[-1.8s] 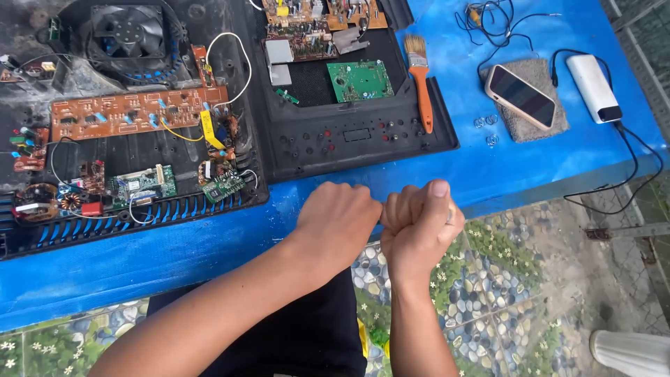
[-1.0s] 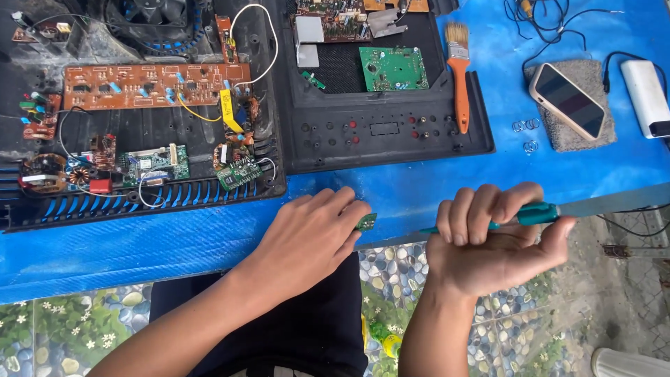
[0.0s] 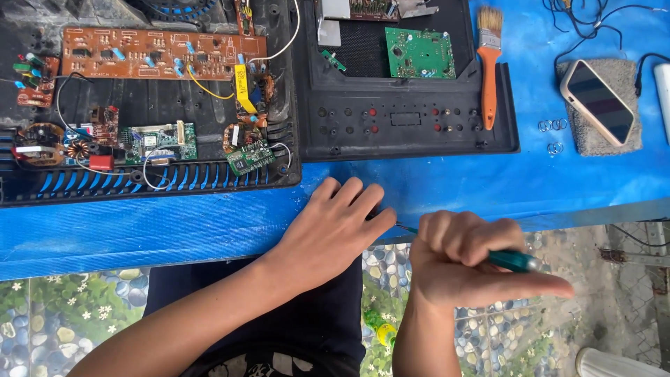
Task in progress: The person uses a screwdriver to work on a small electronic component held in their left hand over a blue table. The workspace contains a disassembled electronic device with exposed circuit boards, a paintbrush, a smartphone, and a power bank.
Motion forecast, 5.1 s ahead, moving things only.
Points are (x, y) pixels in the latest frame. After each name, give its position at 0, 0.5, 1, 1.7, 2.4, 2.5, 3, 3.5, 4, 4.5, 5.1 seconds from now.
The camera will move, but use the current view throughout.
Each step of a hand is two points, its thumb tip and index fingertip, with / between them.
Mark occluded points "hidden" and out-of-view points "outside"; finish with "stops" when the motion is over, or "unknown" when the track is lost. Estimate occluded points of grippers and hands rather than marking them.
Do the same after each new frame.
teal screwdriver: (477, 250) (463, 253) (469, 251) (473, 255) (513, 291) (533, 309) (424, 247) (415, 244) (413, 248) (423, 237) (422, 238)
left hand: (363, 212)/(376, 216) (360, 214)/(375, 218) (362, 209)/(378, 211) (362, 208)/(383, 209) (360, 207)/(385, 205) (363, 206)/(386, 205) (362, 214)/(385, 201) (363, 214)/(379, 210) stops
right hand: (546, 292)/(473, 265) (530, 301)/(460, 270) (534, 298)/(462, 257) (549, 312)/(475, 275) outside/(515, 320) outside/(537, 332) (392, 229)/(403, 217) (392, 224)/(396, 220) stops

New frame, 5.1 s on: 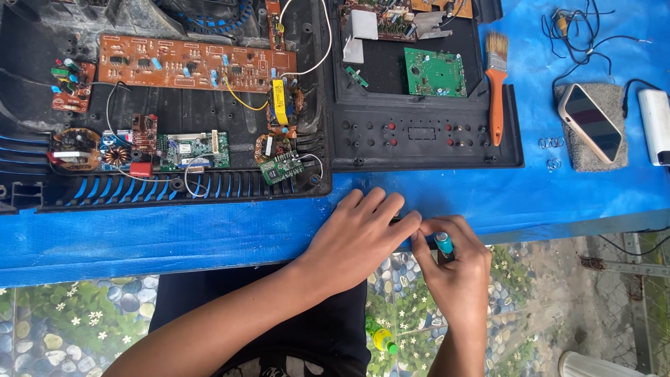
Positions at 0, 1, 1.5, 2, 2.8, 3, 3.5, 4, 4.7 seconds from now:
teal screwdriver: (444, 245) (446, 246) (521, 275) (499, 262) (512, 275) (505, 267) (495, 259) (503, 264) (499, 260)
right hand: (416, 232)/(418, 230) (415, 232)/(419, 231) (593, 288)/(525, 289) (570, 315)/(508, 281) (584, 336)/(519, 300) (581, 321)/(510, 285) (561, 305)/(493, 273) (570, 317)/(502, 275) (561, 312)/(497, 273)

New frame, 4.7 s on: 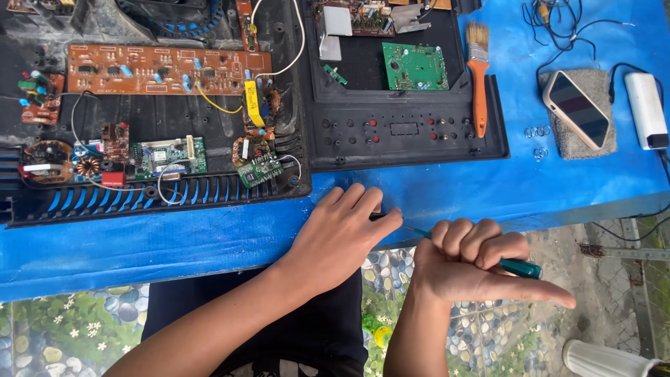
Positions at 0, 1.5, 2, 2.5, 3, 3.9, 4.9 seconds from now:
teal screwdriver: (479, 253) (477, 265) (472, 269) (477, 267) (421, 247) (487, 290) (462, 267)
right hand: (541, 304)/(479, 267) (529, 321)/(476, 276) (515, 325)/(468, 278) (454, 230)/(447, 241) (398, 228)/(401, 221) (551, 338)/(490, 306) (505, 318)/(456, 277)

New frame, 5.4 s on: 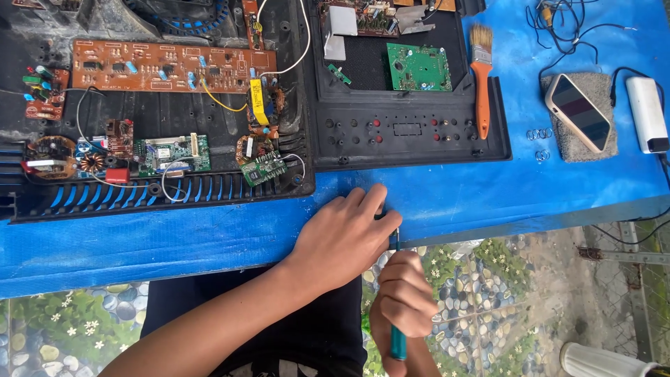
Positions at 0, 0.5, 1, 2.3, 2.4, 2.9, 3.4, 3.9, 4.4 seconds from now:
teal screwdriver: (397, 304) (394, 297) (434, 295) (460, 263) (459, 264) (441, 291) (474, 213) (474, 225) (477, 235)
narrow brown and green circuit board: (380, 215) (381, 218) (388, 228) stops
right hand: (397, 374)/(381, 312) (386, 293)/(376, 308) (460, 336)/(428, 308) (470, 260)/(462, 256) (471, 262)/(460, 258) (437, 285)/(448, 285) (468, 202)/(468, 205) (467, 216)/(469, 216) (476, 226)/(469, 222)

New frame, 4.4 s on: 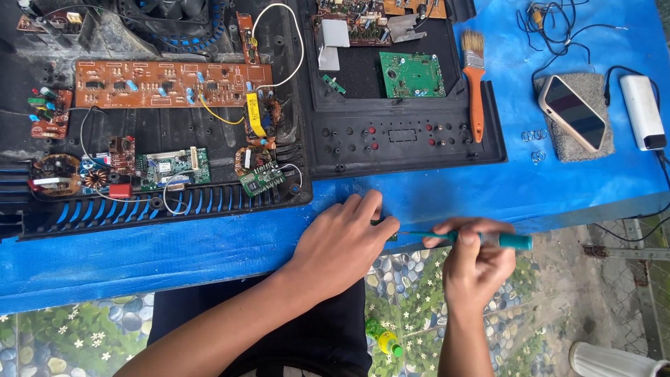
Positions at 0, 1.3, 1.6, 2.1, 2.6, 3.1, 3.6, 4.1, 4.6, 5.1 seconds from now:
teal screwdriver: (471, 238) (439, 162) (441, 161) (439, 159) (437, 158) (439, 159) (453, 164) (442, 164) (474, 197) (502, 220)
narrow brown and green circuit board: (384, 229) (387, 235) (387, 236) (388, 238) (388, 238) (390, 237) (391, 237) (391, 241) (399, 235) (399, 227)
left hand: (372, 224)/(379, 228) (378, 228)/(386, 229) (377, 230)/(389, 228) (373, 229)/(389, 230) (375, 229)/(384, 232) (378, 229)/(385, 235) (379, 232)/(386, 232) (379, 233)/(386, 234) (395, 233)/(391, 227) (389, 233)/(395, 229)
right hand: (470, 229)/(464, 225) (444, 155)/(413, 173) (448, 156)/(412, 177) (446, 158)/(411, 176) (440, 161)/(411, 166) (440, 163)/(414, 166) (454, 168)/(419, 167) (444, 163)/(410, 166) (520, 186)/(482, 182) (546, 224)/(517, 211)

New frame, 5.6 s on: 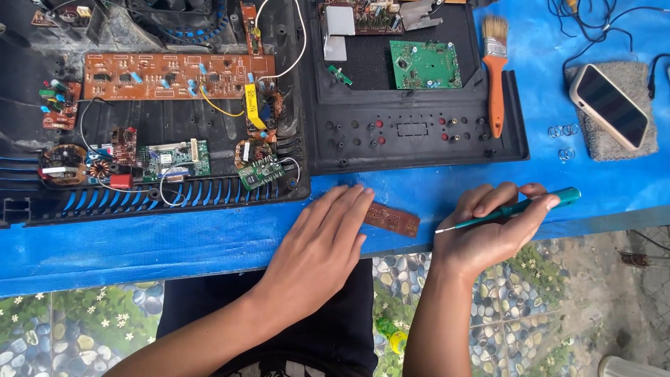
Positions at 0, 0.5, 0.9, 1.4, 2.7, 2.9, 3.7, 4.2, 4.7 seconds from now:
teal screwdriver: (509, 212) (506, 210) (498, 210) (449, 184) (397, 181) (401, 182) (398, 187) (459, 224) (463, 247)
narrow brown and green circuit board: (385, 218) (379, 214) (382, 221) (378, 221) (363, 224) (363, 224) (362, 226) (378, 227) (384, 221)
left hand: (362, 237)/(370, 194) (360, 242)/(361, 193) (358, 241)/(363, 196) (358, 240)/(361, 195) (353, 237)/(359, 204) (350, 238)/(356, 208) (348, 241)/(354, 217) (358, 236)/(371, 223) (354, 230)/(372, 227)
right hand: (549, 203)/(517, 191) (548, 209)/(522, 190) (538, 198)/(504, 193) (448, 168)/(450, 174) (428, 147)/(407, 176) (431, 149)/(414, 179) (422, 144)/(399, 184) (524, 222)/(468, 223) (530, 274)/(444, 263)

